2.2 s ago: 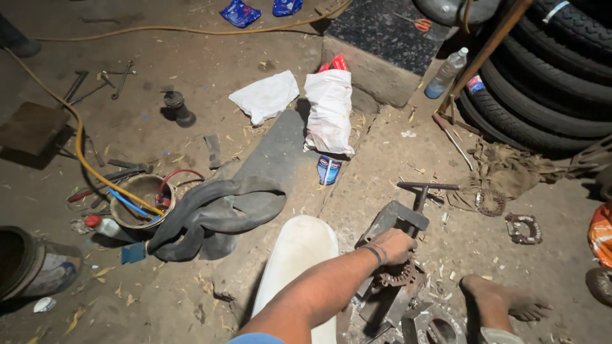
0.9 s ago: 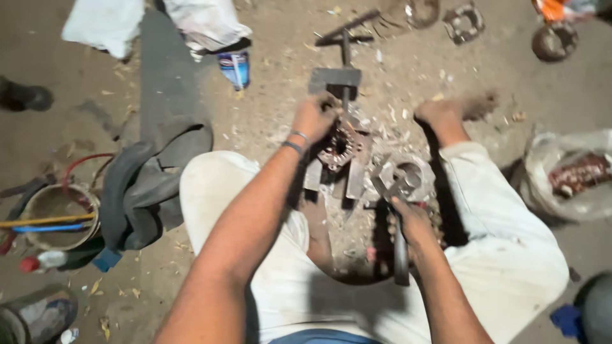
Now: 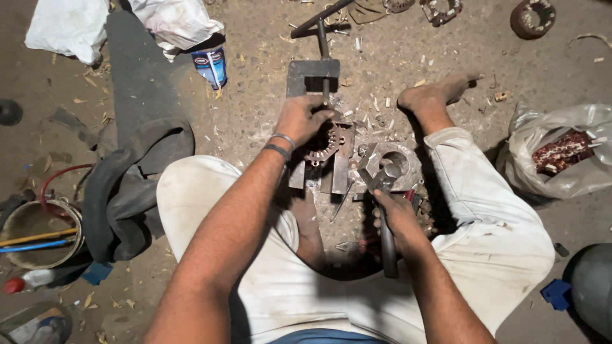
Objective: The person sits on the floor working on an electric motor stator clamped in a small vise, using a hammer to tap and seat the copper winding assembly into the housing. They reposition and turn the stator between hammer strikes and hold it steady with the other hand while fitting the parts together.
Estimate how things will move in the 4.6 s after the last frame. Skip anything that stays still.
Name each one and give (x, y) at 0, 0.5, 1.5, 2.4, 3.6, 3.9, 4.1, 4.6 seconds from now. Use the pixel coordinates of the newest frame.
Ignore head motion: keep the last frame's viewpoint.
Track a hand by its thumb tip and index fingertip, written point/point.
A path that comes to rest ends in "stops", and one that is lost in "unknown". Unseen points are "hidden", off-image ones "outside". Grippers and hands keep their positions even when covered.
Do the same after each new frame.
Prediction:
metal-handled ball-peen hammer: (384, 199) (388, 178) (355, 93) (396, 208) (394, 200) (391, 199) (392, 198) (378, 165)
left hand: (333, 112)/(326, 99) (338, 107)/(334, 99) (331, 107)/(333, 93) (329, 98)/(325, 93) (325, 104)/(317, 101) (333, 111)/(326, 99) (338, 117)/(332, 106) (341, 115)/(341, 106)
right hand: (377, 191)/(376, 200) (387, 172)/(381, 178) (348, 94)/(345, 102) (392, 206)/(388, 217) (391, 192)/(382, 205) stops

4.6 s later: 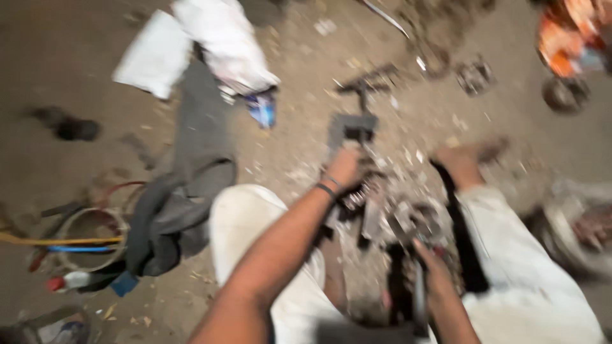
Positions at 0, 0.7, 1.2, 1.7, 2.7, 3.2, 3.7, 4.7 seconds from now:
metal-handled ball-peen hammer: (408, 218) (391, 172) (405, 163) (392, 162) (414, 215) (411, 209) (411, 219) (410, 219)
slotted motor stator with copper winding: (360, 191) (358, 183) (360, 181) (357, 183) (359, 182) stops
left hand: (376, 167)/(376, 159) (369, 163)/(376, 150) (374, 166)/(377, 151) (368, 163)/(374, 151) (370, 166)/(374, 155) (370, 149)/(366, 141) (371, 154)/(367, 144) (370, 156)/(370, 144)
right hand: (417, 244)/(413, 261) (382, 171)/(385, 176) (395, 162)/(392, 166) (383, 163)/(381, 170) (434, 139)/(480, 133) (436, 140)/(512, 137) (439, 139)/(518, 135) (437, 139)/(502, 136)

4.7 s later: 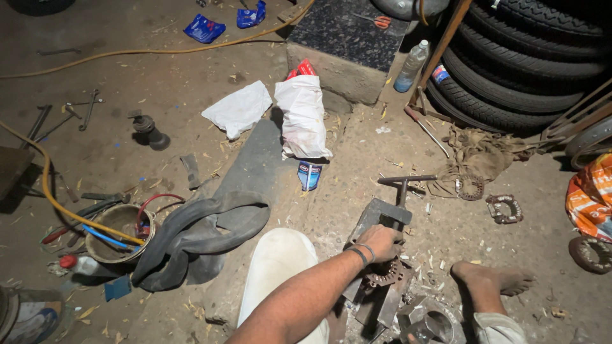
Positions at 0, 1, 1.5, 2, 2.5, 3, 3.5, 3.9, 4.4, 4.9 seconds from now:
metal-handled ball-peen hammer: (423, 329) (414, 329) (415, 331) outside outside outside (429, 296) (433, 299) (421, 302) (441, 321)
slotted motor stator with copper winding: (385, 269) (384, 270) (382, 270) (377, 276) (381, 278) (381, 282) (380, 281) (379, 283) (378, 284) (385, 280)
left hand: (401, 250)/(402, 239) (400, 251)/(401, 240) (401, 252)/(401, 240) (399, 257)/(395, 251) (401, 265)/(398, 259) (404, 285)/(406, 276) (398, 283)/(402, 275) (396, 286)/(403, 280) (391, 284)/(398, 279) (413, 267)/(411, 263)
right hand: (465, 258)/(529, 276) (467, 263)/(500, 278) (462, 272)/(478, 284) outside outside outside (413, 299)/(413, 303) (418, 300)/(414, 308) (408, 301)/(406, 308) (427, 321)/(426, 322)

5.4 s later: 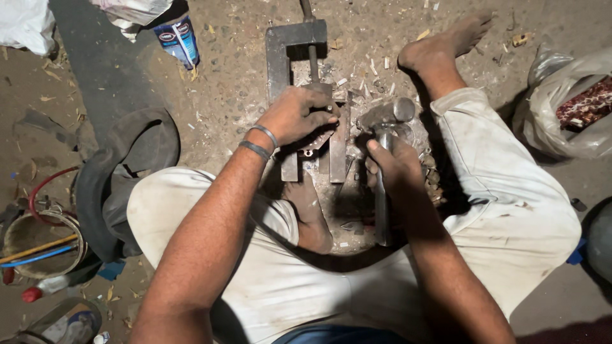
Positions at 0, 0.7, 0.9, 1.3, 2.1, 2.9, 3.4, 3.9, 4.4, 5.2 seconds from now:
metal-handled ball-peen hammer: (385, 134) (383, 135) (371, 132) (366, 131) (356, 134) (408, 152) (396, 148) (368, 134) (374, 130) (361, 138)
right hand: (370, 143)/(369, 150) (369, 144)/(364, 144) (360, 143)/(355, 140) (351, 142)/(350, 143) (343, 142)/(345, 148) (393, 161)/(389, 165) (384, 163)/(381, 166) (358, 147)/(356, 149) (360, 139)/(358, 139) (349, 147)/(346, 148)

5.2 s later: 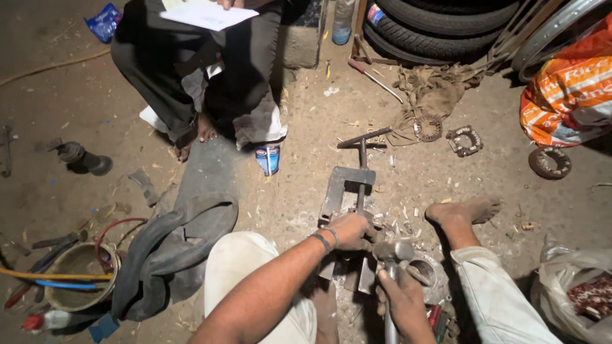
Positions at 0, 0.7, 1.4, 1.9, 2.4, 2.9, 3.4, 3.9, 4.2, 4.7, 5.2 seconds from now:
metal-handled ball-peen hammer: (392, 269) (400, 270) (411, 282) (423, 283) (418, 283) (413, 281) (393, 275) (380, 264) stops
slotted motor stator with copper winding: hidden hidden (358, 242) (356, 242) (355, 240) (354, 239) (352, 239) (350, 233) stops
left hand: (368, 248)/(376, 239) (368, 247)/(371, 239) (381, 242)/(372, 230) (347, 240)/(348, 237) (359, 246)/(357, 240) (361, 247)/(360, 242) stops
right hand: (381, 272)/(377, 274) (388, 272)/(386, 275) (398, 283)/(395, 289) (412, 285)/(409, 293) (405, 285)/(403, 292) (399, 284)/(398, 290) (380, 281)/(382, 281) (371, 270)/(370, 275) (370, 272)/(372, 277) (371, 267)/(370, 272) (371, 267)/(370, 275)

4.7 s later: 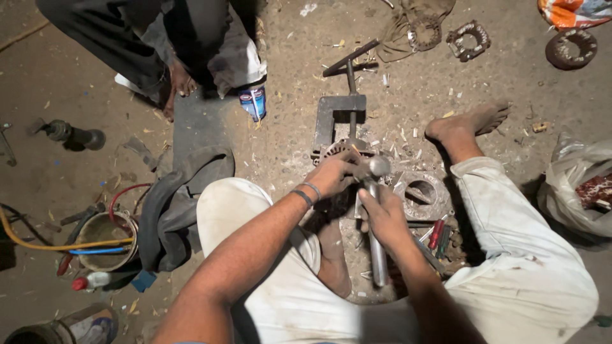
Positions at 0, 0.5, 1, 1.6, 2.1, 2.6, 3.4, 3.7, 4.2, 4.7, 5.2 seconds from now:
metal-handled ball-peen hammer: (372, 185) (375, 188) (395, 188) (377, 192) (380, 193) (385, 186) (379, 189) (373, 191) (373, 193) (396, 192) (397, 194)
left hand: (351, 179)/(359, 172) (354, 179)/(358, 169) (358, 179)/(353, 172) (354, 149)/(350, 148) (350, 173)/(349, 164) (354, 180)/(361, 170) (354, 178)/(359, 167) (354, 179)/(358, 171) (351, 177)/(360, 170) (366, 169)/(367, 155) (365, 172)/(368, 158)
right hand: (363, 191)/(363, 197) (363, 192)/(364, 200) (382, 194)/(379, 197) (366, 196)/(366, 201) (371, 195)/(370, 203) (374, 189)/(371, 195) (367, 195)/(368, 205) (365, 198)/(367, 210) (361, 198)/(364, 205) (383, 195)/(381, 198) (383, 196)/(382, 198)

